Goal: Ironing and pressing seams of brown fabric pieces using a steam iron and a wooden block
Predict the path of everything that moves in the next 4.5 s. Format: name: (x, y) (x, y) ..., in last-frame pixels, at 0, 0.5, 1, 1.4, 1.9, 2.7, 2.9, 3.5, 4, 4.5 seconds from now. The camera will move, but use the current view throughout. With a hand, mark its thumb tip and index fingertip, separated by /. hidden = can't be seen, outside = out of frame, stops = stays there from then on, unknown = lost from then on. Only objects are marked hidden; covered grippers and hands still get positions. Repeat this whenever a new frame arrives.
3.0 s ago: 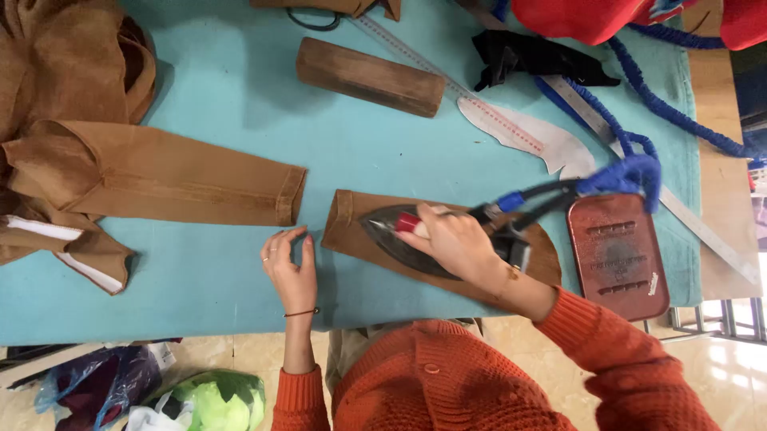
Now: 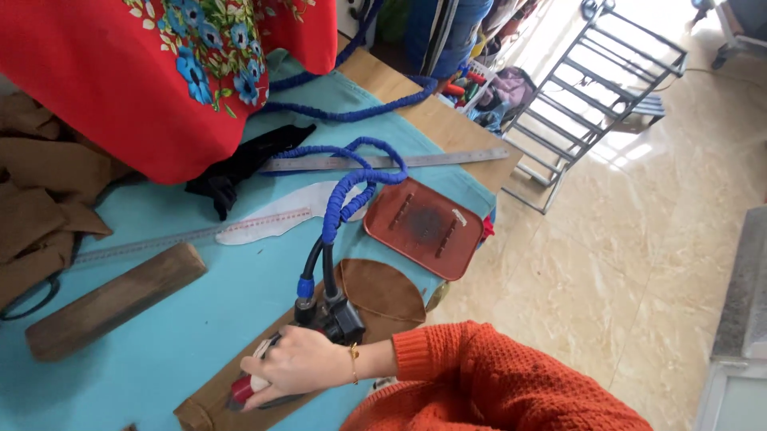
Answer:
steam iron: (291, 357) (284, 362) (271, 382) (262, 401) (269, 399) outside (279, 382) (368, 323) (419, 242) (408, 256)
brown fabric sleeve: (282, 353) (282, 353) (282, 353) (282, 353) (282, 353) (282, 353) (282, 353) (298, 357) (303, 356) (324, 349)
right hand: (247, 411)/(263, 365) (240, 415)/(255, 370) outside/(240, 385) (240, 420)/(245, 382) (251, 414)/(248, 377) outside/(212, 408) (257, 397)/(263, 361) (348, 326)/(346, 303) (402, 219)/(411, 212) (283, 401)/(240, 381)

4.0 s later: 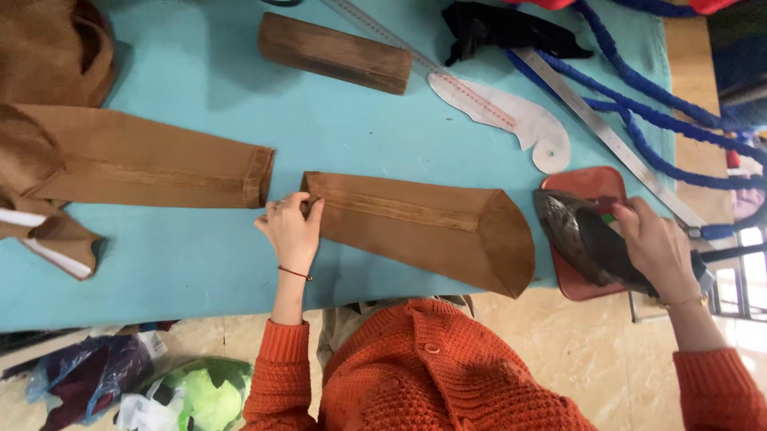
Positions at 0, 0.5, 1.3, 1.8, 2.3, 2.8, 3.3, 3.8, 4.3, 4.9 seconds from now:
steam iron: (605, 242) (615, 245) (615, 245) (615, 245) (615, 245) (615, 245) (615, 245) (603, 242) (482, 218) (484, 215)
brown fabric sleeve: (419, 225) (465, 240) (326, 205) (323, 212) (318, 218) (365, 103) (345, 154) (344, 154) (339, 152) (338, 149)
left hand: (322, 202)/(311, 204) (419, 236)/(407, 220) (288, 193)/(287, 198) (437, 263)/(439, 218) (431, 241)/(434, 233) (313, 104)/(328, 112) (391, 226)/(413, 212) (413, 243)/(421, 215) (417, 241)/(420, 222) (395, 242)/(398, 237)
right hand: (618, 211)/(626, 213) (413, 241)/(409, 198) (456, 218)/(456, 215) (451, 204)/(444, 178) (433, 194)/(434, 184) (425, 80)/(428, 69) (451, 193)/(447, 182) (606, 226)/(611, 202) (463, 212)/(477, 189) (462, 203)/(484, 197)

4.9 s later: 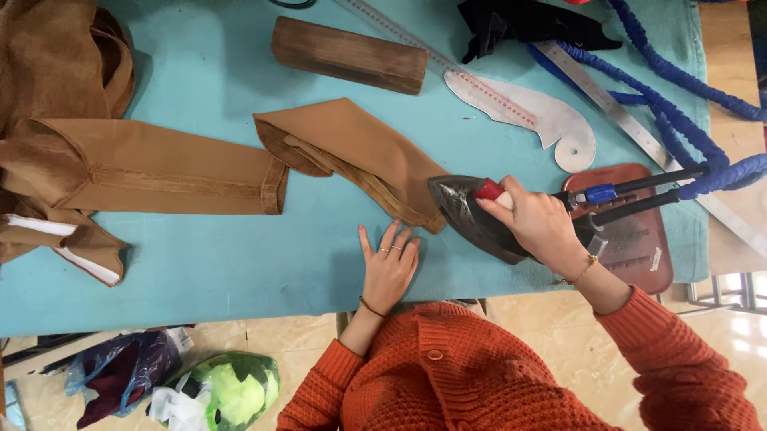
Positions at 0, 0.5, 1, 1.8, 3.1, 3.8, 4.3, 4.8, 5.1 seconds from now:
steam iron: (506, 220) (512, 231) (552, 273) (563, 251) (584, 269) (651, 261) stops
brown fabric sleeve: (354, 153) (355, 151) (362, 151) (372, 169) (377, 164) (383, 167) (358, 176) (382, 64) (375, 115)
left hand: (413, 246)/(416, 241) (413, 233)/(421, 222) (409, 210)/(415, 207) (452, 175)/(445, 156) (459, 209)/(458, 180) (437, 193)/(439, 187) (402, 198)/(400, 185) (394, 183)/(410, 164) (432, 243)/(442, 233)
right hand: (482, 207)/(504, 199) (491, 217)/(514, 210) (533, 254)/(549, 243) (545, 242)/(565, 229) (572, 247)/(593, 232) (513, 237)/(541, 164) (446, 207)/(437, 192) (490, 96)/(451, 92) (519, 203)/(501, 187)

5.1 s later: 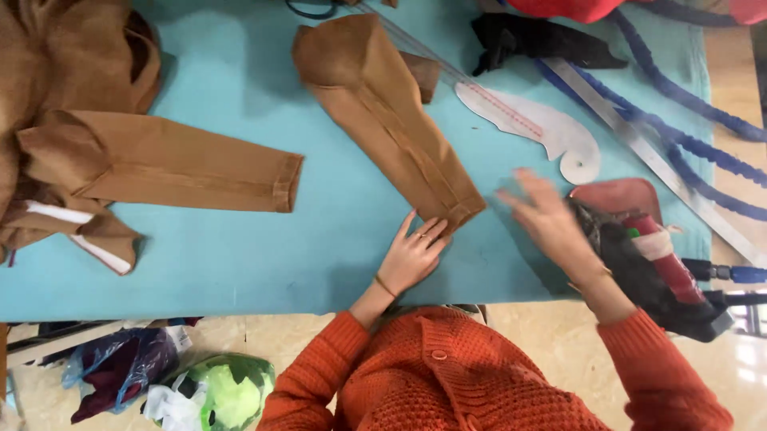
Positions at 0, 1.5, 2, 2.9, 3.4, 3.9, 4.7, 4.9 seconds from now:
steam iron: (647, 266) (505, 260) (568, 283) hidden hidden hidden (628, 263) (628, 263)
brown fabric sleeve: (386, 120) (382, 123) (382, 123) (254, 174) outside outside hidden hidden
brown suede dress: (66, 62) (66, 62) (66, 62) (66, 62) (66, 62) outside (217, 140) (252, 142)
left hand: (436, 247)/(447, 236) (396, 234)/(389, 213) (407, 182)/(390, 182) (295, 185)/(306, 168) (99, 196)/(109, 196) outside (246, 218)/(245, 209) (254, 203)/(255, 192)
right hand: (523, 210)/(506, 193) (483, 238)/(502, 231) (552, 261)/(561, 250) (348, 229)/(337, 189) (165, 179)/(127, 126) (166, 196)/(150, 146) (424, 138)/(403, 110) (479, 188)/(481, 160)

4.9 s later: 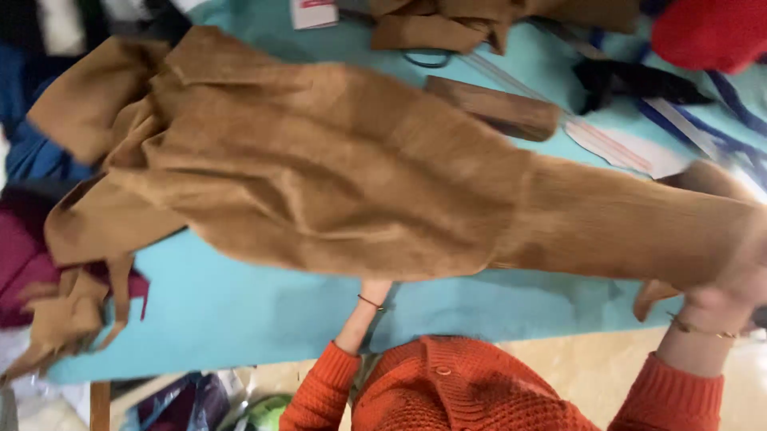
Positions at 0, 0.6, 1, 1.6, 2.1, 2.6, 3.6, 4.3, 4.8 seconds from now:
brown suede dress: (372, 180) (405, 199) (421, 204) (407, 202) (361, 204) (384, 229) (506, 233) (412, 224) (408, 206)
grey-brown padded pressing ham: hidden hidden hidden hidden hidden hidden (575, 268) (636, 296) (636, 296)
left hand: (420, 241)/(417, 231) (382, 306)/(377, 319) (469, 228)/(468, 208) (498, 167)/(489, 156) (494, 167)/(486, 153) (499, 172)/(489, 165) (559, 245)/(554, 234) (481, 299)/(465, 260) (421, 144)/(430, 132)
right hand: (670, 219)/(673, 194) (625, 221)/(630, 205) (594, 204)/(589, 194) (594, 56)/(583, 39) (503, 4)/outside unknown

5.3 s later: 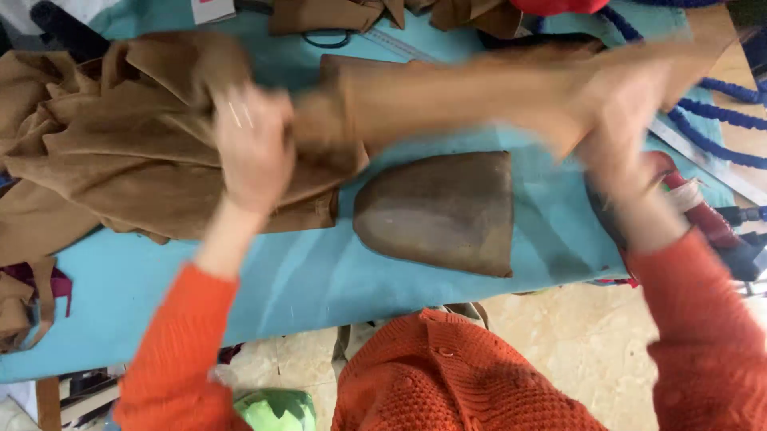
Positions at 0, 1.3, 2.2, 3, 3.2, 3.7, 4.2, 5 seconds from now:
steam iron: (695, 221) (695, 221) (695, 221) (670, 216) (652, 227) (576, 224) (500, 209) (424, 210)
brown suede dress: (264, 132) (271, 179) (286, 176) (284, 173) (284, 173) (284, 173) (284, 173) (274, 169)
left hand: (266, 118)/(283, 105) (375, 205)/(349, 177) (501, 238)/(486, 197) (513, 235)/(497, 196) (513, 235)/(496, 196) (496, 234)/(478, 199) (381, 222)/(366, 200) (337, 212)/(333, 202)
right hand: (513, 4)/(506, 24) (496, 159)/(504, 155) (513, 205)/(513, 203) (658, 203)/(672, 174) (643, 218)/(678, 224) (568, 228)/(588, 214) (479, 218)/(503, 196) (395, 209)/(423, 187)

